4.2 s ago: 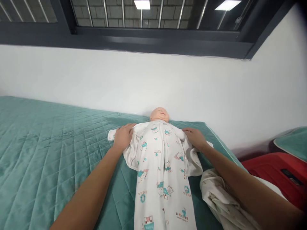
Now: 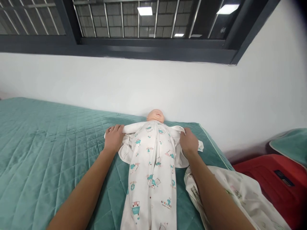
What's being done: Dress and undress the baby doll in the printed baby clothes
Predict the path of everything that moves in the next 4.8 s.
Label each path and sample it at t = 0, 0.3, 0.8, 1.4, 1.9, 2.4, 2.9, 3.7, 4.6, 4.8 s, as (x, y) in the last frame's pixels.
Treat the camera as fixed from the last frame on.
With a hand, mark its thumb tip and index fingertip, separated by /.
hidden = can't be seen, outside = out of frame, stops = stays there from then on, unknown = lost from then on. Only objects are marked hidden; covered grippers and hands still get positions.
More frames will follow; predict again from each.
baby doll: (155, 119) (155, 119) (155, 119) (153, 122) (150, 123) (149, 122) (145, 118) (146, 122) (149, 118) (149, 118)
white baby shirt with teal print: (178, 148) (180, 151) (184, 157) (183, 152) (182, 152) (182, 149) (184, 144) hidden (178, 144) (174, 145)
left hand: (123, 132)/(124, 126) (137, 132)/(138, 124) (175, 138)/(176, 136) (174, 136)/(175, 134) (174, 136)/(176, 133) (174, 130)/(175, 128) (169, 124)/(171, 122) (173, 132)/(173, 127) (138, 121)/(136, 124) (137, 126)/(136, 129)
right hand: (184, 132)/(183, 131) (179, 131)/(178, 135) (181, 132)/(178, 135) (184, 132)/(182, 136) (183, 131)/(181, 135) (187, 132)/(183, 134) (190, 129)/(187, 129) unknown

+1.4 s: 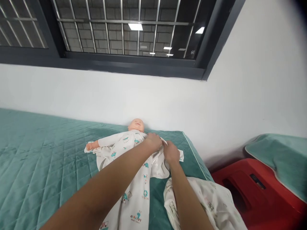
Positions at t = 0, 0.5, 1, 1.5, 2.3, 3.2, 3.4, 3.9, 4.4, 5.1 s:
baby doll: (134, 133) (133, 134) (131, 133) (127, 130) (128, 132) (129, 129) stops
white baby shirt with teal print: (160, 164) (159, 164) (159, 161) (158, 157) hidden (156, 157) (153, 160) stops
white baby pants with teal print: (135, 195) (135, 195) (135, 195) (135, 195) (135, 195) (135, 195) (135, 195) (135, 195) (125, 173) (125, 177)
left hand: (156, 146)/(158, 144) (157, 146)/(159, 142) (155, 141)/(157, 137) (150, 135)/(152, 132) (154, 142)/(155, 137) (118, 133)/(117, 136) (116, 139)/(117, 141) (119, 137)/(120, 135) (125, 139)/(125, 130) (124, 140)/(126, 135)
right hand: (165, 142)/(164, 146) (165, 141)/(164, 144) (168, 141)/(166, 143) (169, 139)/(168, 138) unknown

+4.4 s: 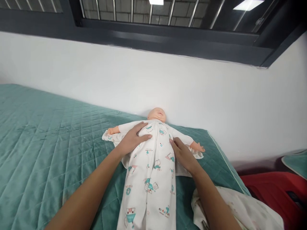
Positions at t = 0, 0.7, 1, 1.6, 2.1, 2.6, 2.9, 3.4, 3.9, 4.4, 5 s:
white baby pants with teal print: (151, 174) (151, 178) (150, 180) (149, 186) (147, 192) (146, 200) (144, 206) (143, 208) (143, 213) (140, 226) (140, 200)
left hand: (151, 135)/(149, 124) (149, 136)/(151, 130) (149, 135)/(151, 133) (145, 141)/(151, 144) (136, 150)/(136, 147) (133, 156)/(132, 152) (130, 156)/(132, 151) (126, 160)/(131, 154) (126, 179)/(129, 167) (127, 178)/(130, 173) (132, 160)/(135, 156)
right hand: (170, 140)/(174, 147) (169, 140)/(174, 147) (169, 140)/(174, 148) (157, 149)/(160, 141) (154, 153)/(162, 153) (153, 155)/(161, 156) (156, 174)/(166, 178) (158, 172)/(168, 180) (159, 172)/(164, 175) (159, 205)/(168, 214) (154, 184)/(161, 178)

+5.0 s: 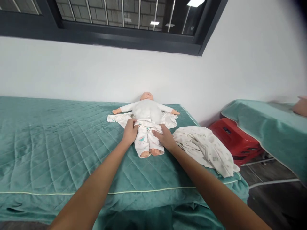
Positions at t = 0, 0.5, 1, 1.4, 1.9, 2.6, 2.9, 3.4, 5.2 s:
baby doll: (146, 112) (146, 112) (146, 112) (146, 112) (146, 112) (146, 112) (146, 112) (146, 112) (117, 110)
white baby pants with teal print: (148, 137) (150, 140) (150, 148) (150, 156) (151, 215) outside hidden (96, 195) (119, 142)
left hand: (137, 124)/(138, 121) (144, 142)/(141, 136) (146, 148)/(143, 142) (148, 163)/(145, 153) (129, 207)/(139, 188) (111, 197)/(90, 173) unknown
right hand: (153, 130)/(156, 128) (156, 133)/(158, 132) (153, 162)/(156, 146) (156, 160)/(160, 156) (186, 218)/(176, 194) (240, 190)/(232, 162) unknown

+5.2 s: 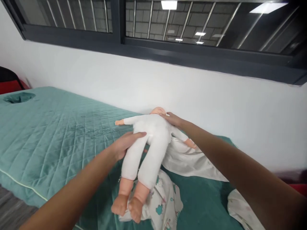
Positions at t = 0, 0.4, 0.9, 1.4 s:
baby doll: (151, 132) (119, 127) stops
white baby shirt with teal print: (189, 160) (189, 160) (189, 160) (198, 182)
white baby pants with teal print: (162, 201) (162, 201) (162, 201) (177, 221)
left hand: (148, 131)/(150, 136) (113, 127)/(116, 134) (113, 135)/(112, 130) (168, 203)/(172, 193)
right hand: (159, 113)/(166, 113) (128, 109)/(131, 108) (170, 131)/(173, 134) (196, 161)/(191, 159)

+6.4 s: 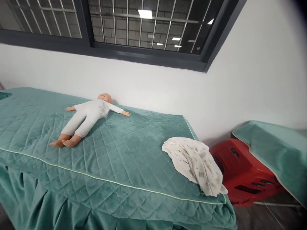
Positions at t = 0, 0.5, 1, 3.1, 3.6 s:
cream baby top: (185, 157) (185, 157) (177, 152) (158, 148) (159, 148)
cream baby garment with pale green print: (207, 174) (207, 174) (194, 158) (186, 148) (188, 146)

